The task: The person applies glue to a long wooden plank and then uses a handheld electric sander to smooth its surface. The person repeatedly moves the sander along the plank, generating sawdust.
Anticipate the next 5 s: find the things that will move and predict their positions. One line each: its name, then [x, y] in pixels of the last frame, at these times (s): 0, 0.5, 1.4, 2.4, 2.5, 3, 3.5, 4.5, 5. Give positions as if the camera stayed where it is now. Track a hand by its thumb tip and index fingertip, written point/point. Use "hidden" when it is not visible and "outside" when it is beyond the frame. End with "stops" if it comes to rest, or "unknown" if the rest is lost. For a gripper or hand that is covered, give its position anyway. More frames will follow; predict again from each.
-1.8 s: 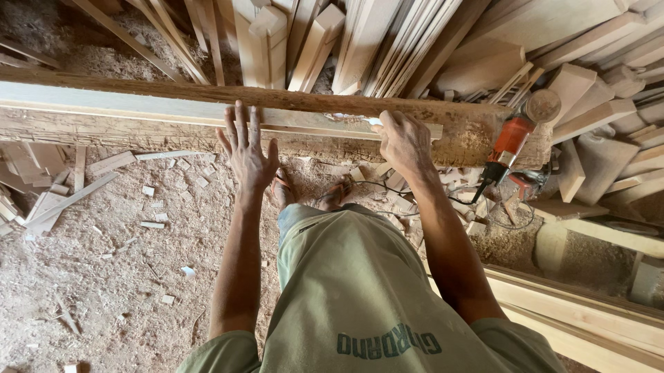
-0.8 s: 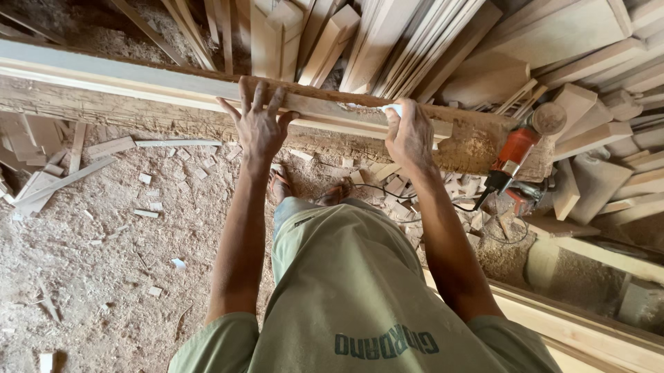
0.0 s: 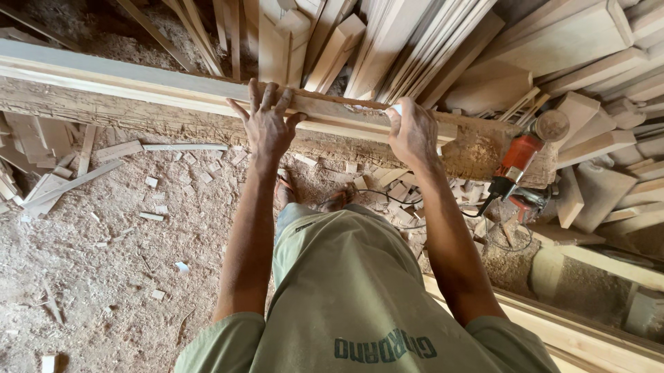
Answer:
small white glue bottle: [396, 109] [394, 109] [417, 116] [386, 112] [387, 108] [377, 108] [379, 107] [382, 114] [434, 119]
long pale wooden plank: [226, 96] [224, 95] [230, 94] [213, 89] stops
left hand: [304, 117]/[291, 87] [306, 116]/[291, 86] [303, 115]/[287, 84] [297, 112]/[282, 80] [294, 112]/[281, 80] [292, 117]/[279, 85] [287, 115]/[280, 84] [289, 120]/[286, 87] [296, 132]/[280, 96]
right hand: [392, 111]/[398, 106] [393, 115]/[395, 106] [414, 117]/[418, 111] [391, 120]/[391, 117] [395, 120]/[394, 118] [383, 119]/[384, 113] [382, 121]/[384, 113] [384, 123]/[387, 104] [437, 121]/[427, 114]

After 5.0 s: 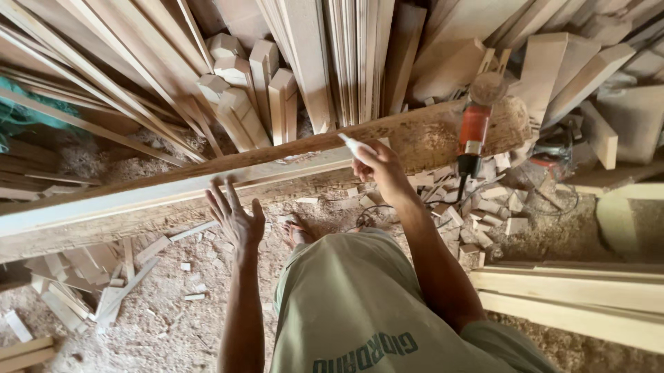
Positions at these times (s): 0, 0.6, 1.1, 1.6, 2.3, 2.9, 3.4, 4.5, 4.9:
small white glue bottle: [360, 148] [387, 83] outside hidden outside hidden hidden hidden hidden
left hand: [254, 200]/[225, 177] [298, 282]/[286, 281] [270, 317]/[266, 319] outside [273, 359]/[282, 358] [344, 331]/[354, 319] [404, 371]/outside [386, 360]/[397, 366] [381, 341]/[395, 338]
right hand: [362, 149]/[353, 145] [381, 63]/[365, 76] outside unknown

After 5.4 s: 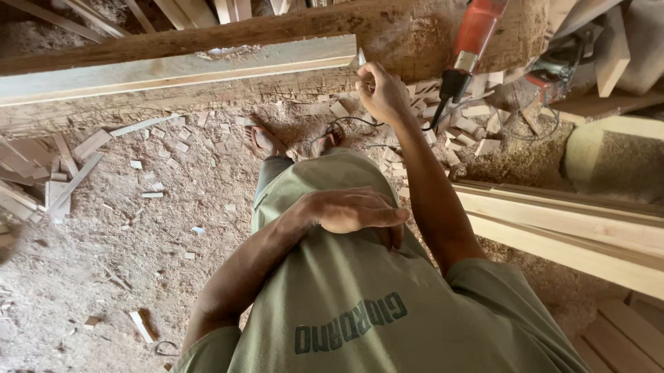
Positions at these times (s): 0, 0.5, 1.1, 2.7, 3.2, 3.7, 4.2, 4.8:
orange handheld electric sander: [476, 33] [476, 33] [476, 33] [476, 33] [476, 33] [476, 33] [476, 33] [401, 50]
left hand: [404, 210]/[397, 250] [415, 220]/[415, 247] [457, 261]/[432, 270] unknown
right hand: [358, 84]/[361, 76] [356, 86]/[357, 77] [343, 86]/[342, 71] [311, 130]/[312, 115] [329, 122]/[331, 111] [364, 86]/[367, 77] [369, 67]/[379, 49] [391, 48]/[410, 39]

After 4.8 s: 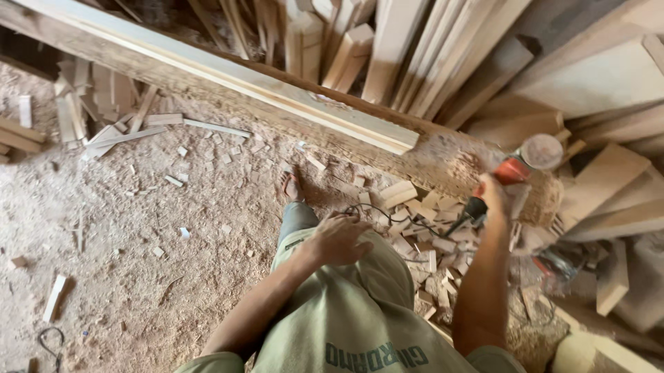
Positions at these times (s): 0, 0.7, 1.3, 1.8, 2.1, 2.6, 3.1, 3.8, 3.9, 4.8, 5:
orange handheld electric sander: [506, 175] [470, 244] [394, 199] [396, 198] [398, 232] [391, 236] [397, 162] [419, 172] [430, 178] [412, 165] [424, 170]
left hand: [370, 246]/[369, 227] [371, 205]/[380, 199] [343, 225]/[351, 200] [346, 198]/[352, 180] [346, 231]/[358, 215] [332, 229]/[342, 218] [275, 98]/[277, 69] [263, 99]/[266, 79] [262, 100]/[266, 80] [269, 98]/[267, 80] [268, 97]/[265, 81]
right hand: [487, 172]/[504, 174] [456, 234]/[459, 218] [372, 170]/[388, 163] [405, 173]/[400, 172] [406, 209]/[412, 210] [399, 216]/[410, 221] [372, 158]/[404, 154] [402, 171]/[432, 167] [409, 176]/[440, 171] [396, 171]/[426, 163] [408, 175]/[434, 164]

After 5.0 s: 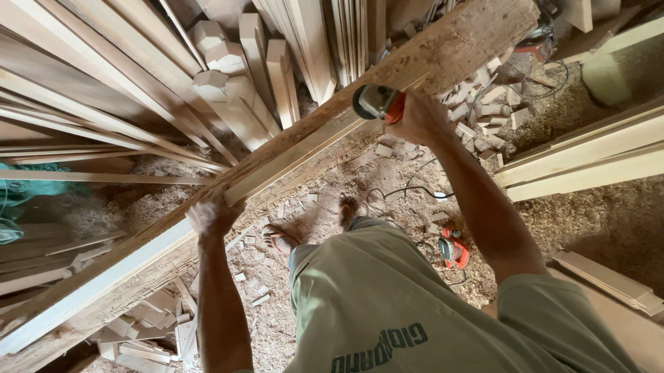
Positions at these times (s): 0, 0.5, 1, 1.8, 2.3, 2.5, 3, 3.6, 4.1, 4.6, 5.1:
orange handheld electric sander: [391, 107] [394, 98] [321, 133] [385, 99] [439, 71] [433, 74] [362, 106] [336, 134] [273, 170] [373, 108] [469, 112]
long pale wooden plank: [233, 196] [233, 196] [233, 196] [233, 196] [233, 196] [233, 196] [233, 196] [233, 196] [233, 196] [233, 196] [227, 177]
left hand: [242, 196]/[227, 189] [238, 192]/[224, 183] [235, 191]/[221, 180] [234, 184]/[218, 176] [234, 189]/[217, 178] [234, 196]/[217, 182] [236, 192]/[219, 179] [249, 194]/[231, 179] [191, 227]/[175, 214] [180, 230]/[163, 219] [184, 227]/[161, 211]
right hand: [393, 129]/[400, 101] [390, 120]/[404, 91] [330, 155]/[334, 121] [391, 122]/[403, 89] [431, 99]/[451, 71] [427, 100]/[447, 71] [370, 129]/[379, 97] [345, 155]/[354, 122] [295, 188]/[291, 154] [374, 134]/[389, 96] [450, 117]/[467, 102]

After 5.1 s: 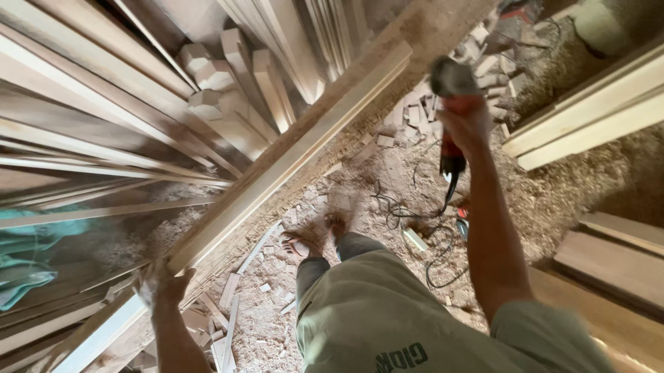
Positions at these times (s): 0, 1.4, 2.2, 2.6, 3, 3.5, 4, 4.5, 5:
orange handheld electric sander: [458, 107] [422, 145] [264, 200] [349, 110] [407, 46] [451, 16] [386, 89] [305, 161] [206, 250]
long pale wooden plank: [230, 210] [234, 217] [246, 201] [278, 165] stops
left hand: [198, 266]/[175, 255] [221, 251]/[177, 245] [215, 247]/[182, 244] [203, 249]/[175, 248] [192, 264]/[163, 274] [198, 261]/[167, 268] [216, 251]/[179, 253] [183, 293]/[136, 292] [134, 326]/[100, 323]
right hand: [439, 116]/[454, 96] [407, 156]/[419, 138] [277, 213]/[270, 185] [353, 131]/[355, 99] [409, 67]/[417, 39] [444, 40]/[460, 14] [389, 112]/[395, 80] [314, 179]/[310, 147] [217, 263]/[204, 232]

